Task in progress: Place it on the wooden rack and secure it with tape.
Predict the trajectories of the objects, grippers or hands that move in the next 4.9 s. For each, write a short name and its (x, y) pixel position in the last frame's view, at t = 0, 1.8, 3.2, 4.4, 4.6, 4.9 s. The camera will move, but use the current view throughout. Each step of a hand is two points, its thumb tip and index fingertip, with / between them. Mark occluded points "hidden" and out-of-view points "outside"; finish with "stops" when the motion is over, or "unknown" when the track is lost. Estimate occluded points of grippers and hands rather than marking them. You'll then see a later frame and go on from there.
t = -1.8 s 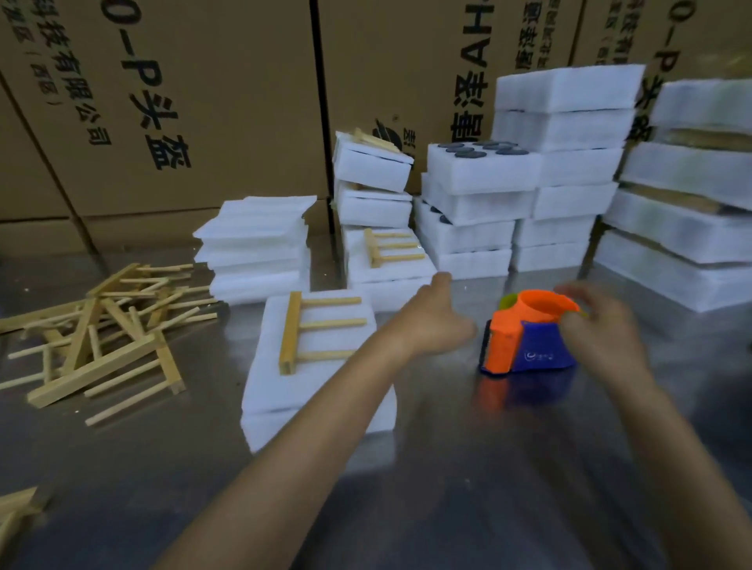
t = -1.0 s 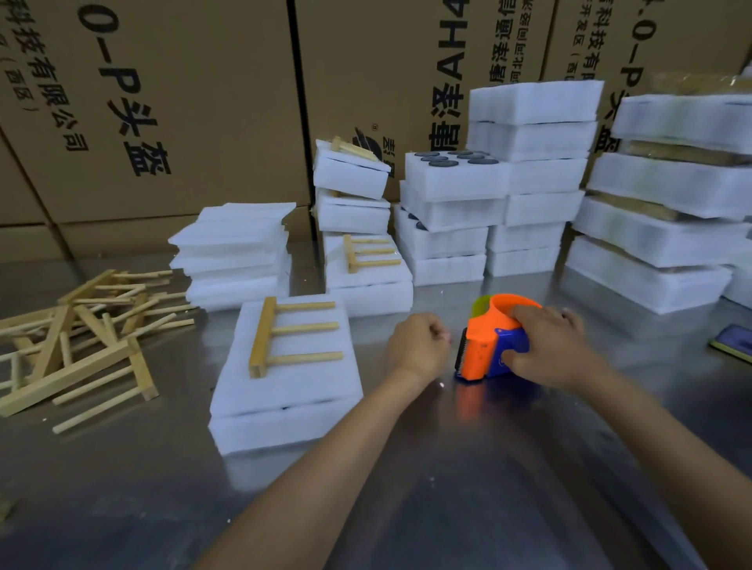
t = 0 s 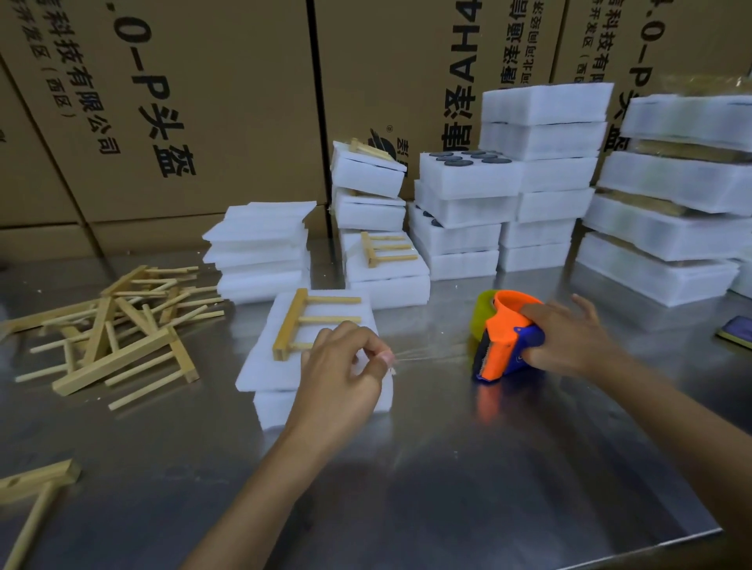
orange and blue tape dispenser: (509, 336) (506, 341) (423, 290) (427, 307) (436, 298) (462, 299)
left hand: (385, 349)/(389, 361) (274, 258)/(267, 281) (195, 307)/(203, 321) (325, 300)/(327, 285) stops
right hand: (526, 355)/(507, 319) (450, 282)/(460, 314) (369, 243)/(420, 271) (377, 260)/(423, 281) (377, 251)/(425, 275) (409, 259)/(459, 274)

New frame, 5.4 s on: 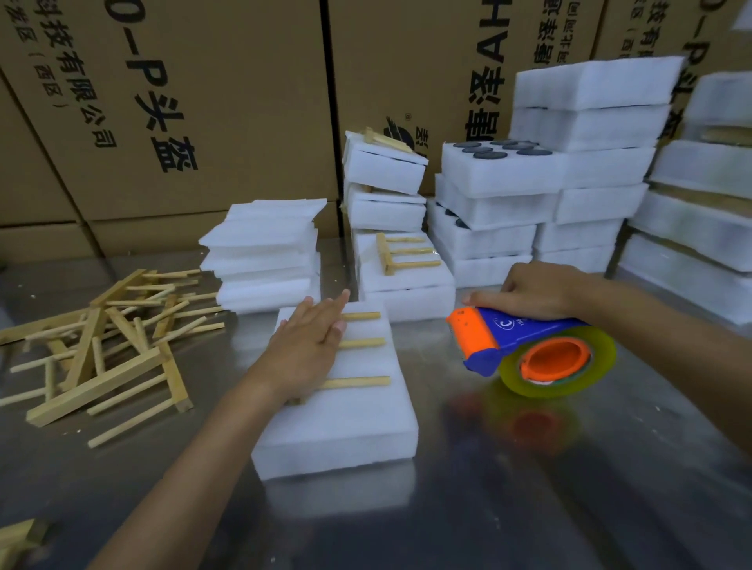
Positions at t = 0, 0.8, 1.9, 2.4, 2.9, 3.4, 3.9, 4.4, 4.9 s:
orange and blue tape dispenser: (535, 344) (548, 343) (541, 347) (528, 348) (507, 353) (499, 352) (518, 372) (554, 360) (571, 361)
left hand: (340, 319)/(349, 290) (340, 319)/(348, 303) (409, 284)/(416, 286) (435, 336)/(430, 345) (427, 349)/(421, 353) (426, 343)/(426, 349) (434, 316)/(428, 328) (439, 332)/(432, 343) (427, 357)/(412, 359)
right hand: (460, 294)/(514, 318) (491, 285)/(515, 303) (507, 280)/(531, 306) (490, 290)/(509, 303) (469, 305)/(482, 310) (462, 311)/(473, 311) (511, 318)/(535, 353) (580, 328)/(584, 340) (468, 428)/(455, 414)

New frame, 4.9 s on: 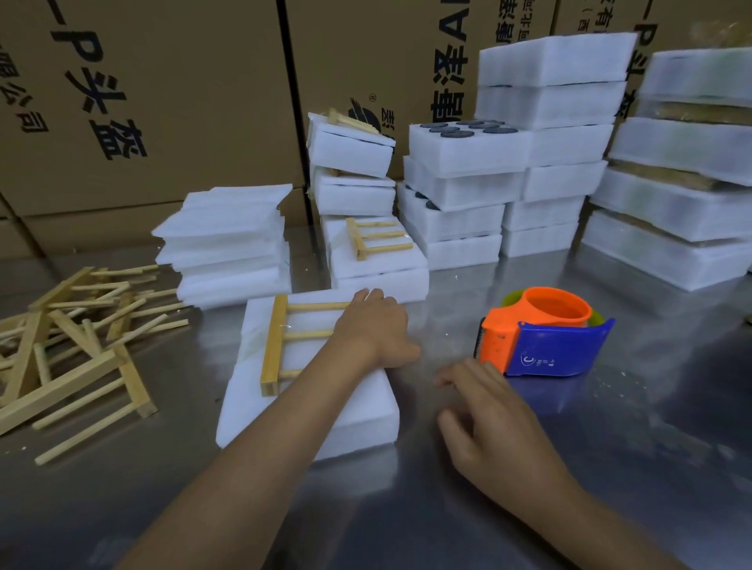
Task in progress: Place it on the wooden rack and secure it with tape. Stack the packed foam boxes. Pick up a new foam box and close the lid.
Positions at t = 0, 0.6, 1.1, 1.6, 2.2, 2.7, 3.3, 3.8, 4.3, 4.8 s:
white foam box with lid: (309, 378) (309, 378) (308, 379) (325, 322) (382, 220) stops
wooden three-peg rack: (297, 338) (297, 338) (300, 338) (321, 290) (379, 192) stops
white foam box holding six glass cups: (469, 147) (469, 147) (469, 147) (469, 147) (469, 147) (469, 147) (480, 145) (444, 113) (304, 304) (285, 408)
left hand: (404, 341)/(389, 344) (379, 342)/(377, 313) (254, 313)/(267, 316) (288, 279)/(261, 240) (355, 181)/(356, 183) (352, 188)/(356, 209) (477, 167)/(455, 138) (431, 145)/(411, 113) (294, 413)/(270, 372) (286, 487)/(259, 409)
right hand: (448, 408)/(435, 396) (423, 377)/(412, 360) (353, 334)/(337, 331) (376, 316)/(385, 274) (389, 301)/(368, 309) (388, 301)/(365, 311) (398, 305)/(375, 309) (402, 306)/(379, 309) (399, 289)/(374, 295) (334, 340)/(341, 316)

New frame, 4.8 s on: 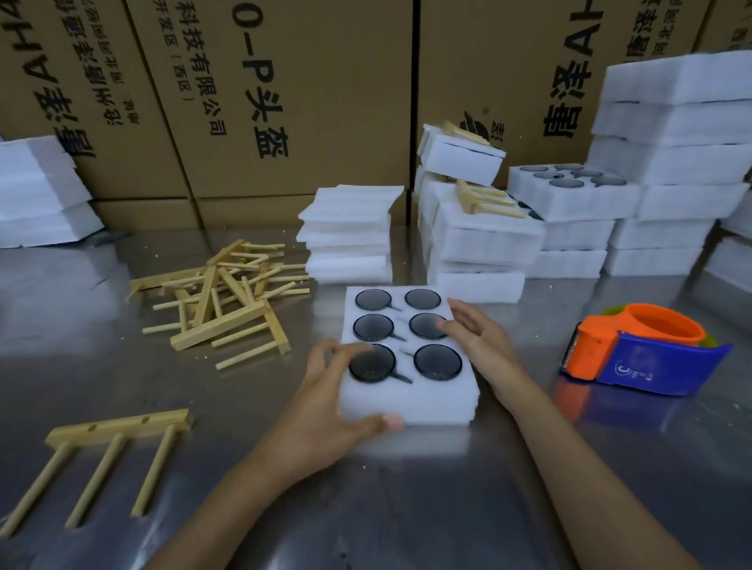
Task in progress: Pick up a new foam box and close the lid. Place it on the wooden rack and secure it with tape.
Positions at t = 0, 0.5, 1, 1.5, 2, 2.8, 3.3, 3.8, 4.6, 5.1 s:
white foam box holding six glass cups: (408, 353) (407, 380) stops
thin white foam lid sheet: (351, 202) (361, 201) (400, 269) (411, 332) (405, 336) stops
wooden three-peg rack: (259, 331) (259, 331) (259, 331) (259, 331) (261, 322) (390, 316) stops
left hand: (399, 415)/(380, 355) (332, 231)/(335, 200) (382, 311)/(390, 280) (418, 387)/(419, 335) (294, 330)/(283, 315) (380, 296)/(355, 272) (386, 330)/(393, 287) (542, 313)/(537, 283) (564, 354)/(571, 346) (560, 353)/(571, 357)
right hand: (435, 319)/(443, 300) (444, 319)/(443, 303) (458, 309)/(442, 308) (452, 305)/(452, 293) (439, 318)/(442, 298) (439, 319)/(442, 297) (438, 317)/(439, 298) (649, 269)/(628, 258) (684, 331)/(677, 352) (674, 335)/(674, 362)

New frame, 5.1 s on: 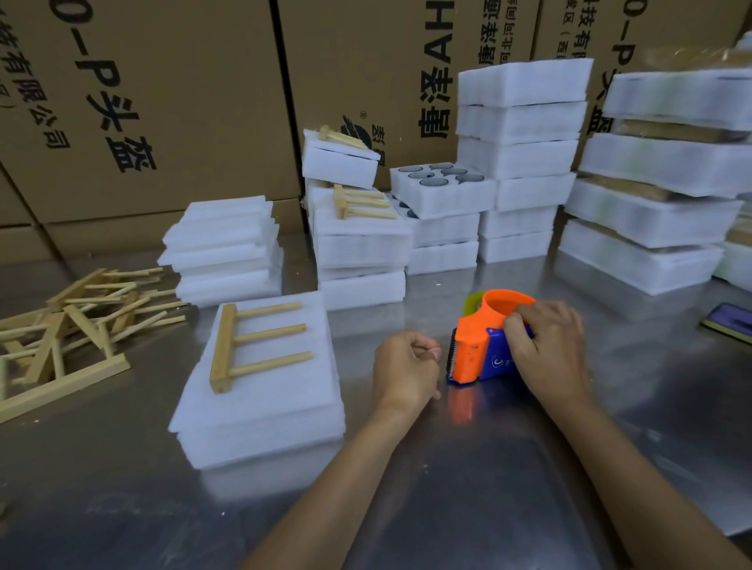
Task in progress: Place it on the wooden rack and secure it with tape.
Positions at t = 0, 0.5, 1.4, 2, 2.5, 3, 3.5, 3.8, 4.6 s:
orange and blue tape dispenser: (491, 338) (489, 349) (443, 357) (380, 286) (399, 295) (394, 319) (391, 320) (410, 320) (495, 314)
left hand: (431, 347)/(438, 350) (393, 411)/(403, 417) (325, 357)/(309, 382) (117, 225)/(109, 256) (103, 309)/(94, 339) (201, 366)/(193, 375) (207, 286)/(217, 257) (333, 310)/(329, 287) (332, 314)/(330, 288)
right hand: (518, 315)/(521, 340) (519, 313)/(516, 335) (449, 312)/(476, 344) (373, 224)/(405, 258) (362, 234)/(407, 258) (357, 275)/(398, 288) (354, 277)/(395, 289) (364, 276)/(402, 286) (443, 265)/(468, 282)

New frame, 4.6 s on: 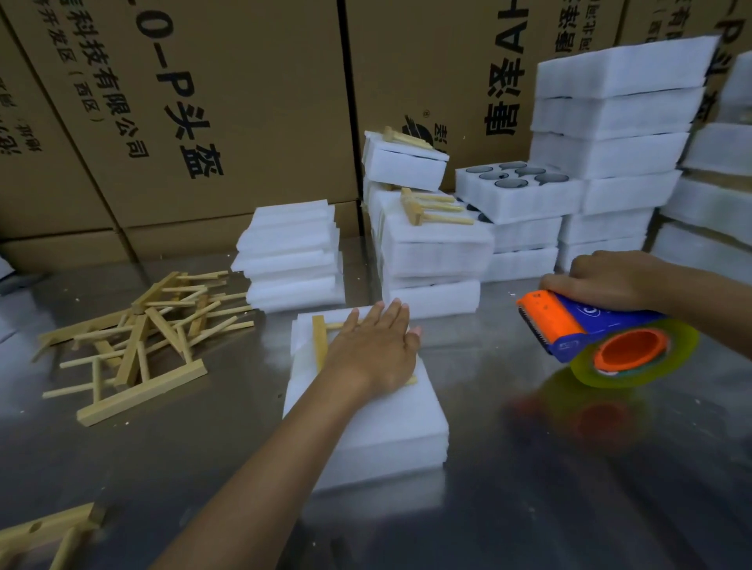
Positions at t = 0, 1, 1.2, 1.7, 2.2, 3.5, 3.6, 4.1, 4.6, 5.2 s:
orange and blue tape dispenser: (605, 336) (556, 346) (555, 347) (554, 346) (564, 348) (624, 357) stops
wooden three-peg rack: (333, 343) (333, 343) (333, 343) (333, 343) (333, 343) (333, 343) (333, 343) (333, 343) (353, 355) (351, 357)
left hand: (412, 328)/(405, 299) (485, 333)/(476, 349) (481, 338)/(472, 353) (485, 332)/(480, 348) (486, 314)/(488, 326) (396, 273)/(396, 221) (342, 276)/(339, 234) (315, 344)/(326, 355) (333, 336)/(324, 338) (337, 342)/(327, 340)
right hand: (533, 276)/(559, 295) (490, 302)/(534, 304) (484, 303)/(527, 307) (486, 300)/(524, 309) (499, 296)/(539, 314) (463, 374)/(473, 346) (454, 380)/(461, 350) (425, 392)/(412, 350) (407, 319)/(427, 308) (373, 355)/(370, 342)

